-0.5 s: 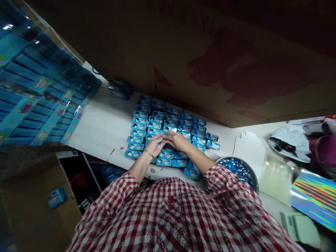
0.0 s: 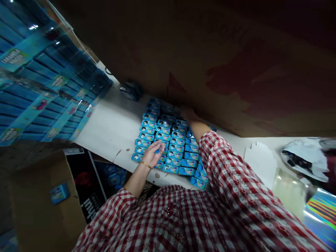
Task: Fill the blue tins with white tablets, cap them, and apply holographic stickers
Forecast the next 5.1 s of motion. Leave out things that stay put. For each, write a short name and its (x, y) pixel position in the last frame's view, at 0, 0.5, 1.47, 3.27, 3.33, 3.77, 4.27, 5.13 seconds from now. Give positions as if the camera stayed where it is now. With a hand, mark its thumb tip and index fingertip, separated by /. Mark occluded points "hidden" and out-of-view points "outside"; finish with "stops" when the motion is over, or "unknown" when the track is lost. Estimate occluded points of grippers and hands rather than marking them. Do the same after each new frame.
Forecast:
handful of blue caps: (158, 150) (163, 146) hidden hidden hidden hidden hidden hidden
handful of blue caps: hidden hidden hidden hidden (219, 203) (184, 180) (155, 163) (151, 150)
left hand: (160, 145)/(160, 141) (155, 134)/(164, 135) (152, 149)/(158, 148) (227, 192)/(233, 200) (223, 190)/(228, 199) (187, 171)/(191, 176) (158, 154)/(161, 156) (155, 142)/(157, 144)
right hand: (180, 114)/(180, 111) (167, 134)/(165, 131) (182, 126)/(183, 121) (223, 206)/(223, 201) (220, 206)/(219, 199) (194, 178)/(193, 175) (170, 164)/(173, 160) (168, 123)/(172, 121)

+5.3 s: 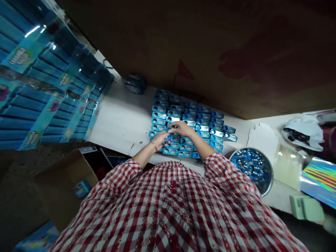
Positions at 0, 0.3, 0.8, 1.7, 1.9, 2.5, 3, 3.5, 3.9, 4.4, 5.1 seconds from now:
handful of blue caps: (168, 139) (168, 143) (163, 139) (160, 142) (159, 143) (160, 143) (164, 143) (169, 146) (173, 154) (170, 147) (171, 147)
left hand: (172, 132)/(172, 135) (172, 135)/(175, 135) (165, 130)/(166, 135) (160, 133)/(162, 136) (160, 133)/(162, 136) (161, 134)/(163, 137) (165, 134)/(168, 136) (172, 134)/(173, 138) (179, 147)/(177, 151) (176, 141)/(175, 141) (174, 136)/(176, 142)
right hand: (170, 129)/(172, 126) (184, 124)/(183, 124) (186, 122)/(187, 118) (180, 132)/(176, 131) (177, 133)/(173, 132) (192, 129)/(190, 127) (185, 129)/(186, 123) (168, 142)/(169, 139) (175, 151)/(174, 149) (186, 134)/(187, 130) (176, 141)/(174, 140)

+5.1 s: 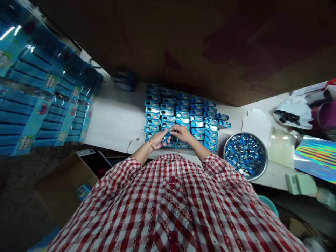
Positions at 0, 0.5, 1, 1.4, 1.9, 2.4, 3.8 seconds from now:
handful of blue caps: (167, 139) (161, 138) (165, 139) (167, 148) (160, 143) (165, 142) (163, 144)
left hand: (169, 127)/(171, 133) (163, 133)/(166, 131) (166, 131)/(169, 132) (173, 142)/(173, 141) (162, 139)/(163, 139) (165, 137)/(167, 136) (163, 141)/(161, 141)
right hand: (171, 132)/(169, 132) (180, 130)/(179, 126) (170, 134)/(168, 132) (172, 144)/(171, 145) (181, 138)/(181, 135) (175, 137)/(176, 133) (163, 145)/(162, 141)

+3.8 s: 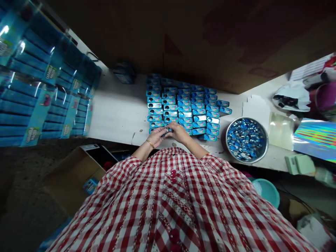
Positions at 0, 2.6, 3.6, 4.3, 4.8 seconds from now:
handful of blue caps: (167, 132) (154, 130) hidden hidden hidden
handful of blue caps: hidden hidden hidden (233, 137) (215, 121)
left hand: (167, 129)/(166, 129) (150, 125)/(154, 124) (150, 121)/(155, 122) (161, 118)/(165, 120) (174, 115)/(181, 118)
right hand: (167, 133)/(166, 129) (168, 119)/(169, 112) (170, 113)/(171, 107) (228, 139)/(235, 138) (209, 120)/(212, 116)

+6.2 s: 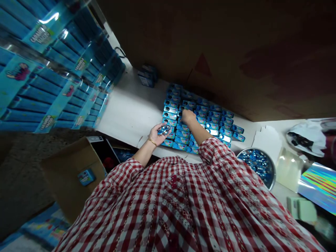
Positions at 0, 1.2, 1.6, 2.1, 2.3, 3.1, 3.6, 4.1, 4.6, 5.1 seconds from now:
handful of blue caps: (164, 130) (164, 129) (167, 131) (164, 123) (165, 121) (165, 122) (168, 120) (170, 119) (169, 116) (162, 114)
left hand: (162, 124)/(166, 123) (165, 123)/(168, 121) (168, 125)/(172, 123) (164, 118)/(168, 115) (164, 117)/(168, 113) (166, 118)/(168, 115) (167, 114)/(171, 110) (171, 113)/(172, 112) (169, 113)/(171, 110) (162, 111)/(164, 108)
right hand: (182, 121)/(183, 115) (180, 115)/(181, 109) (177, 118)/(173, 117) (183, 108)/(184, 105) (173, 116)/(170, 112) (186, 102)/(187, 101) (170, 119)/(167, 117) (173, 118)/(171, 119) (187, 95)/(185, 94) (182, 94)/(183, 91)

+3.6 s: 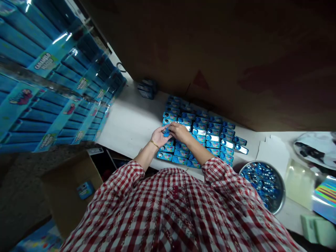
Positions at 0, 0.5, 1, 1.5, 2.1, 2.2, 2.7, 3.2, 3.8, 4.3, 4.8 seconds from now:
handful of blue caps: (166, 133) (169, 131) (168, 129) (161, 128) (162, 124) (160, 122) (153, 128) (160, 126) (158, 129) (154, 129) (162, 133)
left hand: (165, 127)/(169, 123) (170, 126)/(171, 125) (168, 126)/(170, 122) (161, 124)/(162, 120) (163, 120)/(163, 115) (160, 117)/(160, 113) (153, 123)/(154, 121) (161, 124)/(160, 118) (160, 125)/(161, 121) (156, 128)/(155, 121) (162, 131)/(162, 121)
right hand: (169, 132)/(166, 130) (172, 131)/(170, 132) (186, 107)/(184, 105) (181, 105)/(182, 102) (164, 122)/(160, 120) (166, 112)/(163, 111) unknown

